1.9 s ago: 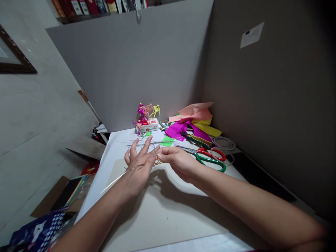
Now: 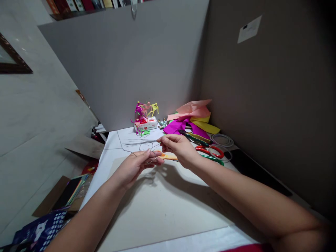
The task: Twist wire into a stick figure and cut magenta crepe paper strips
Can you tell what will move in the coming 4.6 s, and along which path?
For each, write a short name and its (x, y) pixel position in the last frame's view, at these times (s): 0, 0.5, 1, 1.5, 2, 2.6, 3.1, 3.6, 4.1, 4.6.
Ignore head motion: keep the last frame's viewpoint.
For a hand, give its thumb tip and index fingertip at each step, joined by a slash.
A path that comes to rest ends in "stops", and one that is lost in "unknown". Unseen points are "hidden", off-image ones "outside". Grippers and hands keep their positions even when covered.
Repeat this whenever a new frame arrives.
twisted silver wire figure: (149, 155) (144, 160) (148, 170) (149, 177) (144, 155) (141, 161) (141, 160) (142, 157) (142, 157) (144, 154)
left hand: (153, 150)/(162, 155) (161, 158)/(165, 164) (165, 165)/(172, 167) (172, 177)/(178, 183) (152, 152)/(161, 154) (148, 148)/(159, 154) (150, 150)/(151, 146) (144, 142)/(155, 157) (144, 141)/(151, 164) (147, 142)/(159, 163)
right hand: (161, 139)/(159, 142) (155, 148)/(159, 150) (158, 155)/(157, 155) (153, 161)/(155, 163) (155, 150)/(150, 148) (152, 155)/(149, 155) (152, 154)/(154, 157) (152, 157)/(150, 160) (152, 164)/(151, 165) (154, 155)/(157, 158)

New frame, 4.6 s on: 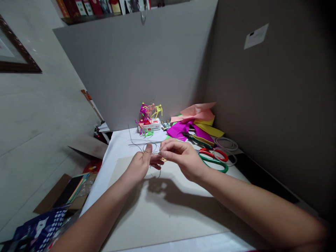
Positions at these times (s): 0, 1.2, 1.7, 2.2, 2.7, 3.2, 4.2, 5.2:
twisted silver wire figure: (151, 154) (154, 160) (154, 161) (150, 158) (152, 167) (153, 171) (163, 178) (147, 157)
left hand: (154, 142)/(164, 164) (155, 144)/(164, 169) (148, 143)/(165, 167) (162, 153)/(165, 163) (168, 163)/(171, 174) (169, 162)/(175, 166) (180, 176)/(189, 176) (148, 145)/(164, 156)
right hand: (162, 155)/(164, 158) (170, 138)/(165, 153) (171, 140)/(164, 151) (160, 150)/(162, 152) (162, 150)/(161, 153) (164, 146)/(165, 149) (159, 156)/(164, 155) (158, 158)/(155, 147)

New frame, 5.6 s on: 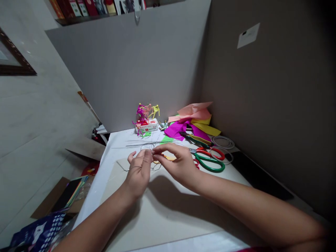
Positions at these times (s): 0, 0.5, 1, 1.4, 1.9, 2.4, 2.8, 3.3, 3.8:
left hand: (150, 151)/(160, 160) (154, 155)/(159, 162) (153, 153)/(155, 156) (150, 153)/(150, 158) (150, 153)/(154, 158) (151, 153)/(153, 160) (157, 160)/(161, 169) (153, 160)/(156, 166) (156, 161)/(160, 165)
right hand: (157, 156)/(154, 152) (160, 153)/(156, 151) (159, 151)/(157, 152) (156, 152)/(158, 151) (159, 156)/(160, 145) (158, 157)/(153, 157) (157, 163)/(152, 168) (156, 163)/(146, 165) (162, 145)/(165, 149)

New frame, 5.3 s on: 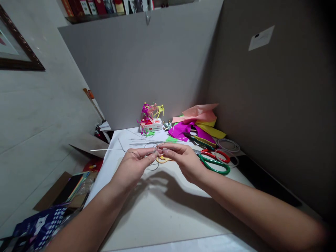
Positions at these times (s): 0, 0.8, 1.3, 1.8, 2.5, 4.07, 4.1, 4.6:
twisted silver wire figure: (149, 155) (153, 156) (151, 160) (155, 162) (145, 156) (150, 160) stops
left hand: (161, 153)/(164, 148) (163, 155)/(166, 151) (163, 155)/(166, 159) (166, 157)/(173, 157) (154, 151)/(159, 153) (157, 157)/(159, 169) (157, 158)/(158, 170) (158, 157)/(156, 169)
right hand: (164, 151)/(160, 147) (165, 152)/(162, 154) (163, 151)/(162, 157) (165, 150)/(165, 154) (169, 146)/(170, 141) (162, 164)/(160, 166) (161, 165)/(159, 166) (163, 166)/(154, 168)

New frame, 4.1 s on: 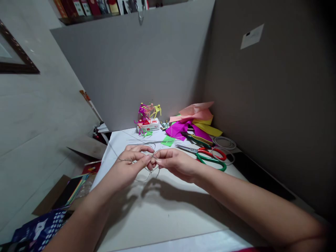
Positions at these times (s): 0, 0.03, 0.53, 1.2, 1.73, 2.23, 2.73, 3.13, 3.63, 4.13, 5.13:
twisted silver wire figure: (145, 160) (144, 161) (144, 161) (145, 165) (146, 164) (147, 162) (147, 162) (147, 160) (150, 160) (149, 160) (156, 156)
left hand: (152, 157)/(154, 169) (152, 157)/(153, 169) (153, 157)/(151, 169) (154, 166)/(148, 174) (155, 166)/(154, 176) (156, 160)/(157, 168) (159, 165)/(156, 176) (156, 156)/(158, 161) (157, 156)/(159, 155) (156, 154)/(158, 152) (158, 155)/(163, 155)
right hand: (156, 164)/(155, 165) (155, 165)/(153, 165) (158, 166)/(149, 168) (155, 178)/(155, 180) (157, 168)/(154, 171) (159, 160)/(155, 162) (157, 169)/(157, 169) (159, 151)/(158, 157) (160, 148)/(159, 149) (164, 145)/(164, 144) (159, 151)/(163, 152)

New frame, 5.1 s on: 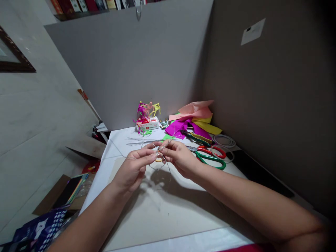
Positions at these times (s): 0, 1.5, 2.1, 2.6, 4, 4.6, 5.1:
twisted silver wire figure: (155, 155) (163, 176) (157, 166) (151, 165) (152, 159) (144, 155) (141, 150)
left hand: (158, 154)/(162, 154) (166, 191)/(162, 197) (164, 179)/(164, 187) (151, 161)/(144, 174) (153, 151)/(150, 168) (143, 142)/(142, 156) (143, 144)/(141, 160)
right hand: (159, 150)/(163, 151) (168, 161)/(163, 166) (172, 143)/(156, 158) (178, 122)/(166, 128) (157, 155)/(155, 159) (156, 163)/(143, 164) (151, 165)/(145, 151)

